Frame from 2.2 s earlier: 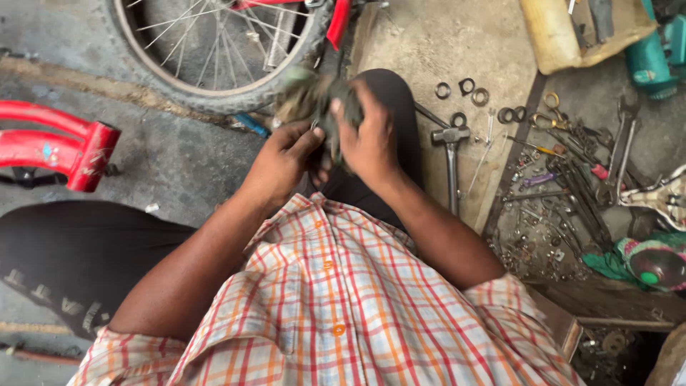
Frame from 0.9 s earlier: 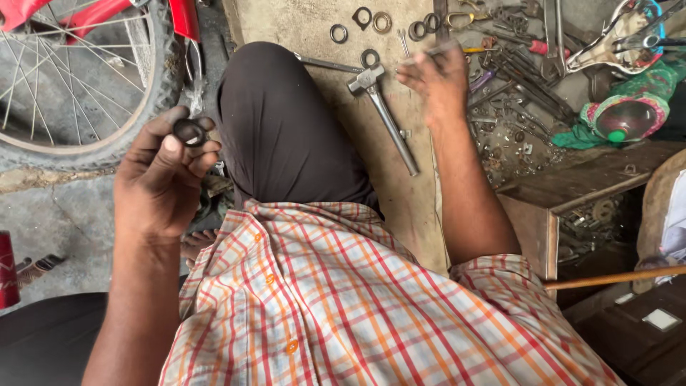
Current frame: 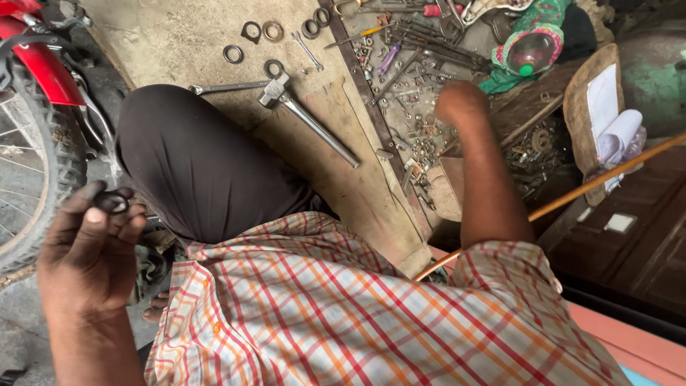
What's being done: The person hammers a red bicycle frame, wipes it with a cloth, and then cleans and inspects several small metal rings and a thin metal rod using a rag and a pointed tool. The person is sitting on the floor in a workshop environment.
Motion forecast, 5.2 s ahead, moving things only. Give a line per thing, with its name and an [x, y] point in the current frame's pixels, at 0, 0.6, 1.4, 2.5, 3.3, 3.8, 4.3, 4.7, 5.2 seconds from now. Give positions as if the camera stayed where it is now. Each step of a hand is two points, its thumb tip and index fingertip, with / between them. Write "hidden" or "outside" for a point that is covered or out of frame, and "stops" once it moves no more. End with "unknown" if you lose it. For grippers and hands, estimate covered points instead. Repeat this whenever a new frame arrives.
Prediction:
black metal bearing ring: [110, 202] [112, 203] [102, 210] [120, 218] [134, 216] [123, 220] [126, 218] [119, 218] [114, 216]
thin bent metal spoke: [276, 68] [193, 90] [182, 140] [176, 154] [134, 156] [123, 150] [126, 155] [131, 165] [148, 171]
left hand: [99, 213]/[100, 198] [108, 225]/[90, 182] [104, 233]/[77, 193] [85, 233]/[118, 188] [93, 224]/[144, 194] [82, 231]/[135, 198] [83, 226]/[134, 198] [75, 226]/[134, 196] [70, 229]/[118, 191]
right hand: [439, 107]/[439, 101] [175, 138]/[165, 132] [123, 183]/[113, 175] [121, 196]/[109, 191] [125, 221]/[114, 220] [119, 209]/[116, 204] [117, 199]/[116, 190] [117, 203]/[113, 193] [112, 195]/[105, 183]

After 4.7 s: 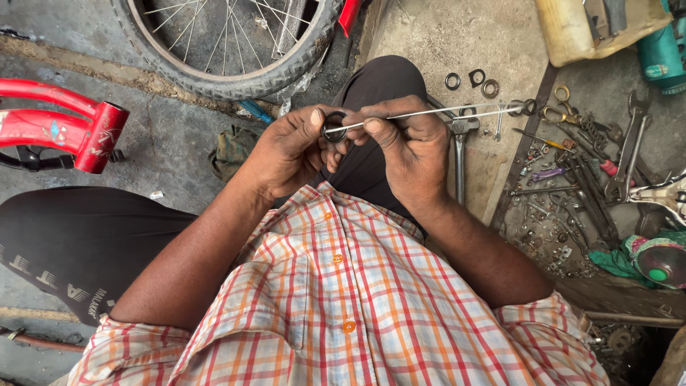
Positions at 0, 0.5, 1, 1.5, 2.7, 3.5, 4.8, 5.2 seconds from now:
dirty olive-green rag: [234, 151] [234, 151] [234, 151] [234, 151] [234, 151] [234, 151] [270, 157] [270, 144]
thin bent metal spoke: [427, 113] [434, 125] [454, 82] [430, 92] [457, 99] [425, 99] [274, 86] [264, 100]
left hand: [315, 110]/[350, 121] [311, 109]/[345, 110] [309, 106]/[345, 112] [312, 108]/[348, 125] [319, 116]/[353, 129] [318, 114]/[339, 94] [243, 150]/[233, 137] [263, 129]/[255, 116]
right hand: [372, 122]/[369, 113] [379, 116]/[378, 105] [379, 109]/[378, 102] [375, 118]/[373, 112] [373, 131]/[375, 122] [397, 107]/[392, 102] [258, 114]/[263, 107] [258, 113]/[260, 107]

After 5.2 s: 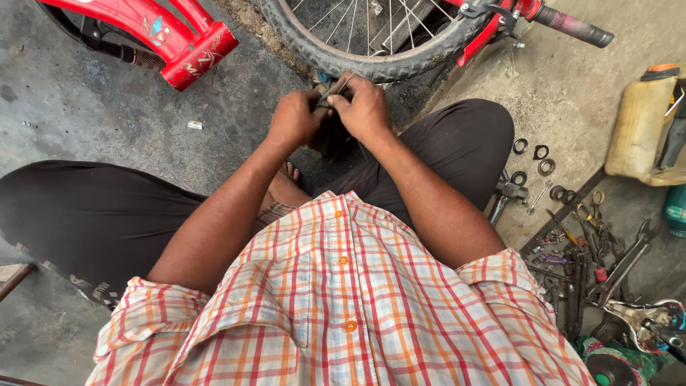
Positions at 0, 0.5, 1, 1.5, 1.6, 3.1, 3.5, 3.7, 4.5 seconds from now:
dirty olive-green rag: [330, 129] [321, 99] [324, 80] [326, 103] [330, 117] [328, 113] [333, 107] [329, 115] [337, 95]
thin bent metal spoke: [345, 85] hidden hidden hidden hidden [371, 59] hidden hidden hidden
left hand: [330, 111]/[326, 95] [302, 83]/[304, 77] [270, 69]/[272, 50] [319, 103]/[322, 65] [323, 106]/[325, 66] [322, 89]/[319, 84] [328, 94]/[325, 94] [324, 112]/[326, 93] [332, 93]/[328, 83]
right hand: [333, 94]/[338, 90] [374, 71]/[372, 69] [365, 62]/[360, 63] [326, 96]/[330, 79] [324, 97]/[331, 85] [340, 92]/[342, 98] [351, 93]/[352, 80] [343, 103]/[336, 77] [347, 83]/[348, 76]

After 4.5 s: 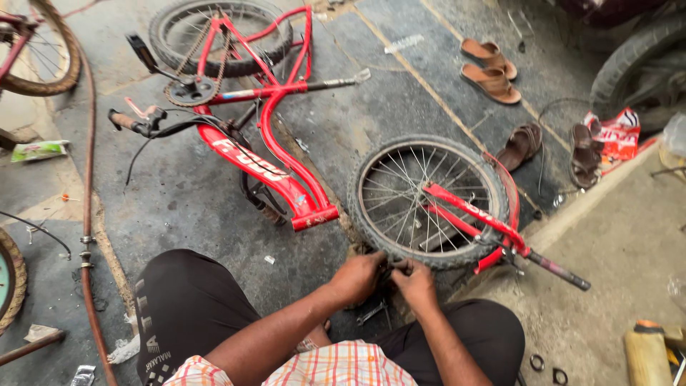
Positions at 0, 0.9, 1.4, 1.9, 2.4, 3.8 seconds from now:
dirty olive-green rag: [386, 276] [389, 275] [383, 273] [387, 267] [392, 268] [372, 280]
left hand: [382, 272]/[381, 265] [381, 274]/[383, 265] [376, 271]/[376, 268] [382, 267]/[381, 264] [383, 265]/[382, 261] [375, 245]/[373, 247]
right hand: [392, 270]/[393, 266] [398, 266]/[398, 260] [387, 269]/[389, 260] [389, 266]/[392, 256] [394, 262]/[395, 254] [407, 258]/[402, 256]

